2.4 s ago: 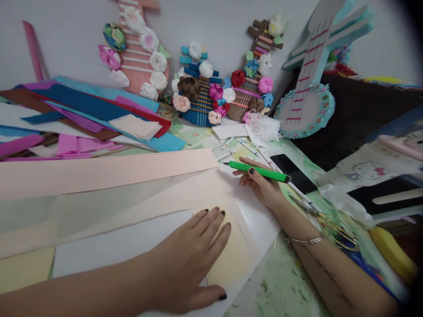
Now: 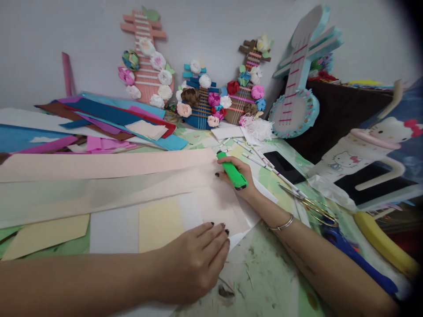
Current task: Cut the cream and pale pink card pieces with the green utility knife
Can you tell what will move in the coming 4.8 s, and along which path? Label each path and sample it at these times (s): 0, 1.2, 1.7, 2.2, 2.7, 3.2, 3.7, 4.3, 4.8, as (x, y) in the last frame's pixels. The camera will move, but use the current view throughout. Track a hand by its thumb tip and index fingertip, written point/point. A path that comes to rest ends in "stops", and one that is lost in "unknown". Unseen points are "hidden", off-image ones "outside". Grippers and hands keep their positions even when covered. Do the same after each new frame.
green utility knife: (232, 171) (240, 169) (245, 165) (250, 170) (245, 179) (246, 179) (244, 178) (242, 178) (248, 185)
long pale pink paper sheet: (126, 181) (131, 182) (135, 181) (130, 183) (130, 181) (130, 181) (125, 182) (125, 166) (125, 168)
left hand: (221, 264)/(231, 247) (224, 262)/(231, 237) (220, 247)/(222, 213) (219, 230)/(225, 224) (226, 312)/(266, 306) unknown
right hand: (218, 174)/(219, 165) (226, 169)/(232, 164) (233, 163)/(238, 160) (256, 177)/(244, 175) (255, 182)/(241, 184) (255, 181)/(241, 184) (255, 181)/(235, 180) (254, 178)/(230, 171) (252, 182)/(237, 179)

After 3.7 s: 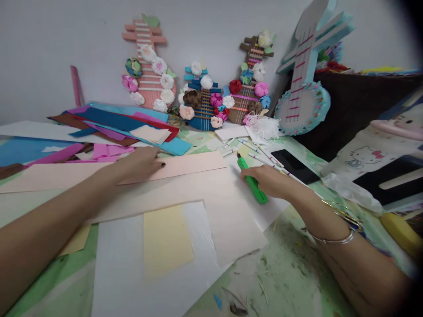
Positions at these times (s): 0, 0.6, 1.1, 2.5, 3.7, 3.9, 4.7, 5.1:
green utility knife: (251, 179) (249, 180) (256, 186) (259, 188) stops
long pale pink paper sheet: (129, 188) (130, 171) (128, 173) (169, 165) stops
left hand: (171, 156)/(165, 156) (154, 144)/(146, 150) (172, 148)/(171, 148) (232, 195)/(237, 201) (236, 195)/(237, 203) stops
right hand: (264, 182)/(242, 182) (262, 178)/(236, 172) (261, 183)/(245, 180) (242, 194)/(238, 198) stops

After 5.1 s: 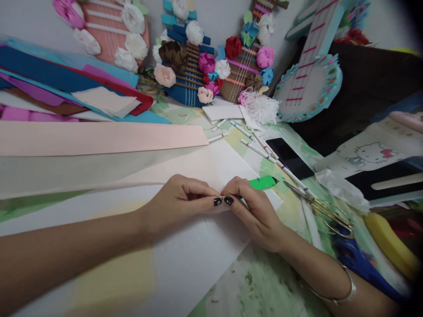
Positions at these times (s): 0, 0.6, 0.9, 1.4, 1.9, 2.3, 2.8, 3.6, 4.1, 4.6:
long pale pink paper sheet: (112, 158) (114, 162) (110, 163) (84, 162) (82, 161) (93, 158) (74, 158) (83, 157) (61, 156) (63, 158)
left hand: (222, 201)/(224, 211) (218, 248)/(223, 235) (193, 252)/(207, 233) (183, 272)/(205, 222) (171, 292)/(204, 223) (166, 291)/(206, 223) (165, 293)/(208, 212) (169, 278)/(206, 210) (175, 272)/(207, 196) (175, 287)/(209, 211)
right hand: (229, 198)/(226, 206) (235, 229)/(220, 224) (228, 239)/(211, 227) (225, 240)/(209, 229) (228, 239)/(208, 233) (232, 237)/(210, 233) (237, 237)/(212, 225) (232, 229)/(210, 221) (236, 218)/(217, 201) (232, 231)/(209, 220)

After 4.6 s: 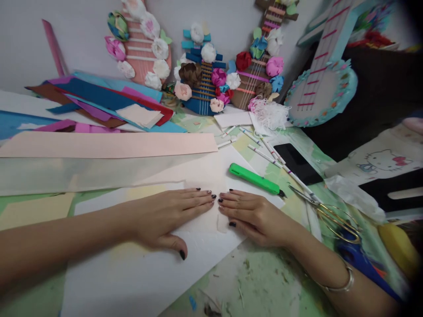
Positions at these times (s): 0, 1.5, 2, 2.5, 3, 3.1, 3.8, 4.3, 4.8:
long pale pink paper sheet: (120, 160) (130, 159) (122, 161) (125, 160) (113, 162) (110, 164) (111, 163) (110, 161) (104, 163)
left hand: (187, 258)/(215, 205) (185, 235)/(213, 196) (187, 235)/(211, 188) (184, 235)/(210, 190) (195, 219)/(212, 218) (197, 209)/(210, 209) (202, 162)/(193, 162) (202, 162)/(190, 158) (231, 179)/(238, 164)
right hand: (233, 222)/(215, 212) (234, 205)/(217, 198) (231, 199)/(219, 184) (232, 197)/(217, 185) (232, 204)/(218, 193) (233, 204)/(218, 195) (232, 207)/(219, 196) (231, 207)/(218, 196) (260, 177)/(255, 166)

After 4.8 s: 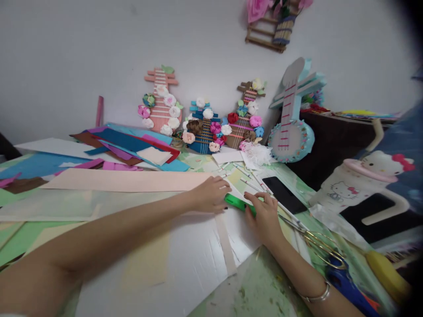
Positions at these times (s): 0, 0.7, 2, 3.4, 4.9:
green utility knife: (241, 205) (217, 199) (210, 260) (223, 212) (225, 219)
long pale pink paper sheet: (129, 193) (109, 197) (109, 197) (106, 192) (116, 188)
left hand: (226, 207)/(231, 194) (208, 214)/(203, 227) (208, 298)/(212, 286) (179, 222)/(181, 212) (188, 228)/(193, 223)
right hand: (249, 205)/(244, 195) (243, 201)/(236, 201) (210, 257)/(201, 274) (214, 218)/(211, 208) (217, 229)/(214, 214)

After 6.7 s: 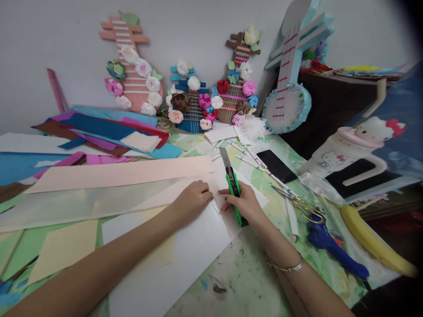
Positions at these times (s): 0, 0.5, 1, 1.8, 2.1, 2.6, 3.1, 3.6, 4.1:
green utility knife: (233, 189) (234, 189) (247, 184) (244, 183) (240, 183) (235, 187) (234, 190) stops
long pale pink paper sheet: (126, 187) (127, 186) (122, 188) (119, 186) stops
left hand: (213, 196)/(210, 202) (214, 196)/(212, 201) (215, 201)/(214, 206) (201, 167)/(200, 164) (200, 166)/(195, 166) (200, 164)/(195, 159) (197, 165)/(193, 163) (203, 173)/(206, 164) (210, 191)/(220, 186)
right hand: (227, 200)/(225, 188) (228, 200)/(227, 189) (247, 191)/(244, 179) (257, 192)/(249, 185) (253, 190)/(246, 184) (244, 190)/(231, 185) (249, 191)/(232, 187) stops

